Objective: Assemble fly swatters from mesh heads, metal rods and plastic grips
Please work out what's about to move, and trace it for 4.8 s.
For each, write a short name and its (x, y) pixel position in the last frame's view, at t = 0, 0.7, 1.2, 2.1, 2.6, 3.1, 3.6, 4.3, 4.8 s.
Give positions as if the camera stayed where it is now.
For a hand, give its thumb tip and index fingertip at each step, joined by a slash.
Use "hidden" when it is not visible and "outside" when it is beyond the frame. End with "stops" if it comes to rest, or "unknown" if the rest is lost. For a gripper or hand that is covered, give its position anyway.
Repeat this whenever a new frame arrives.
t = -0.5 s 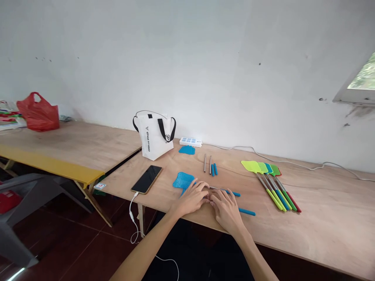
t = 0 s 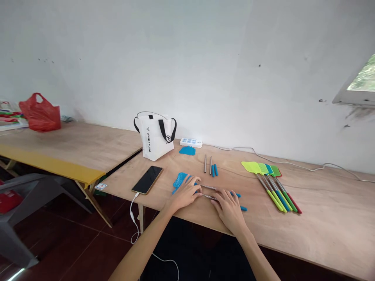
left hand: (202, 193)/(201, 195) (185, 178)/(188, 178) (184, 178)/(186, 175) stops
right hand: (214, 200)/(212, 198) (237, 201)/(233, 197) (244, 194)/(240, 191) stops

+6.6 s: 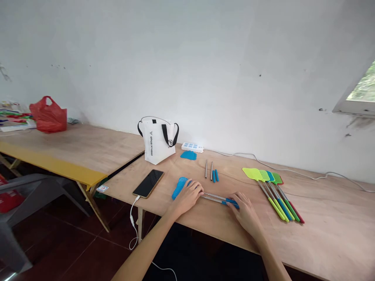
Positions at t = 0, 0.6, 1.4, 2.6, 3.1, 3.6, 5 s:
blue telescopic fly swatter: (208, 194) (208, 196) (218, 193) (210, 199) (211, 200) (215, 199) (208, 199)
left hand: (203, 192)/(203, 194) (206, 193)/(204, 198) (198, 187)/(196, 193) (213, 204)/(208, 206) (212, 205)/(206, 208) (201, 194)/(196, 200) (208, 202)/(202, 205)
right hand: (228, 201)/(226, 202) (228, 200)/(224, 203) (249, 200)/(248, 203) (218, 204)/(219, 209) (217, 205)/(219, 208) (234, 205)/(238, 213) (214, 203)/(215, 208)

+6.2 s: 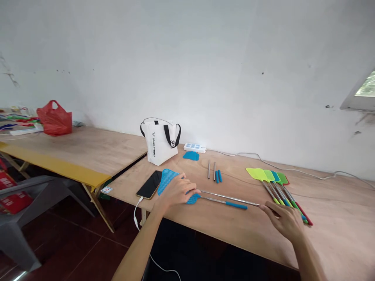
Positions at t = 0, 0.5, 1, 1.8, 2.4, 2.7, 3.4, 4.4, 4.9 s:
blue telescopic fly swatter: (226, 197) (230, 197) (218, 203) (213, 200) (212, 194) stops
blue telescopic fly swatter: (211, 200) (211, 200) (211, 200) (211, 200) (211, 202) (211, 201) (214, 206) (229, 200) (227, 196)
left hand: (200, 191)/(192, 194) (197, 189)/(188, 193) (218, 204)/(209, 206) (214, 202)/(207, 203) (209, 199)/(206, 199) (210, 201)/(205, 200) (214, 203)/(207, 208) (199, 189)/(194, 195) (198, 187)/(194, 193)
right hand: (261, 207)/(265, 212) (268, 206)/(273, 215) (228, 202)/(233, 212) (227, 202)/(227, 207) (231, 202)/(226, 202) (228, 203)/(227, 206) (225, 208)/(220, 207) (272, 207)/(267, 208) (267, 204)/(264, 203)

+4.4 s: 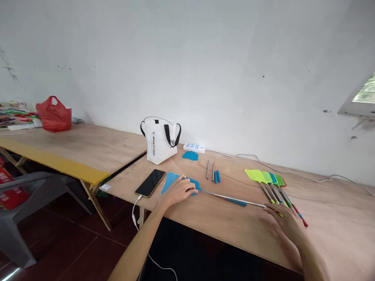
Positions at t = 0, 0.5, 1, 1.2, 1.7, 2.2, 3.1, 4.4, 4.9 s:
blue telescopic fly swatter: (227, 198) (226, 194) (214, 202) (209, 203) (207, 205) (212, 203) (222, 197) (216, 204) (211, 206)
left hand: (198, 188)/(192, 194) (197, 186)/(192, 191) (215, 201)/(207, 206) (212, 202)/(203, 207) (208, 205)/(200, 208) (213, 203)/(204, 205) (200, 191)/(189, 194) (216, 203)/(206, 206) (213, 208)/(203, 208)
right hand: (269, 207)/(264, 208) (264, 204)/(261, 203) (225, 205)/(222, 208) (216, 203)/(211, 208) (212, 205)/(211, 208) (219, 205)/(219, 209) (250, 206)/(253, 214) (229, 207)/(229, 212) (220, 206)/(221, 213)

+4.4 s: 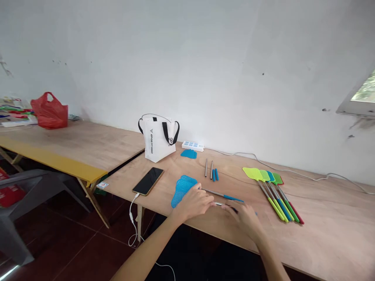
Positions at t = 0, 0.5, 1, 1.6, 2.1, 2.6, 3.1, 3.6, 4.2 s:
blue telescopic fly swatter: (213, 203) (209, 205) (220, 192) (219, 192) (206, 201) (210, 203) (208, 197) stops
left hand: (214, 202)/(204, 205) (211, 207)/(200, 207) (193, 187)/(184, 192) (195, 186)/(185, 192) (212, 201)/(204, 205) (215, 205)/(204, 206) (210, 198)/(205, 198) (206, 196)/(206, 197) (198, 194)/(205, 196)
right hand: (226, 206)/(227, 211) (218, 204)/(219, 212) (256, 198)/(257, 202) (248, 199)/(248, 205) (218, 201)/(219, 211) (218, 202)/(220, 209) (221, 203)/(216, 199) stops

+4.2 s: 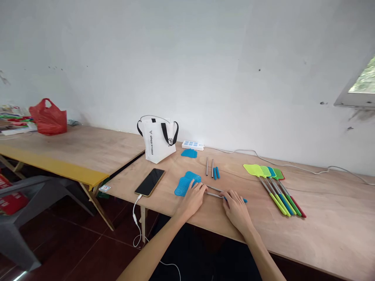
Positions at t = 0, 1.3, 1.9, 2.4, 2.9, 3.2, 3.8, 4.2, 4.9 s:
left hand: (199, 193)/(207, 194) (210, 199)/(211, 201) (210, 197)/(211, 192) (212, 199)/(210, 199) (212, 202)/(206, 206) stops
right hand: (225, 200)/(220, 198) (230, 201)/(221, 196) (233, 202)/(220, 192) (227, 199)/(219, 193) (220, 201)/(216, 205) stops

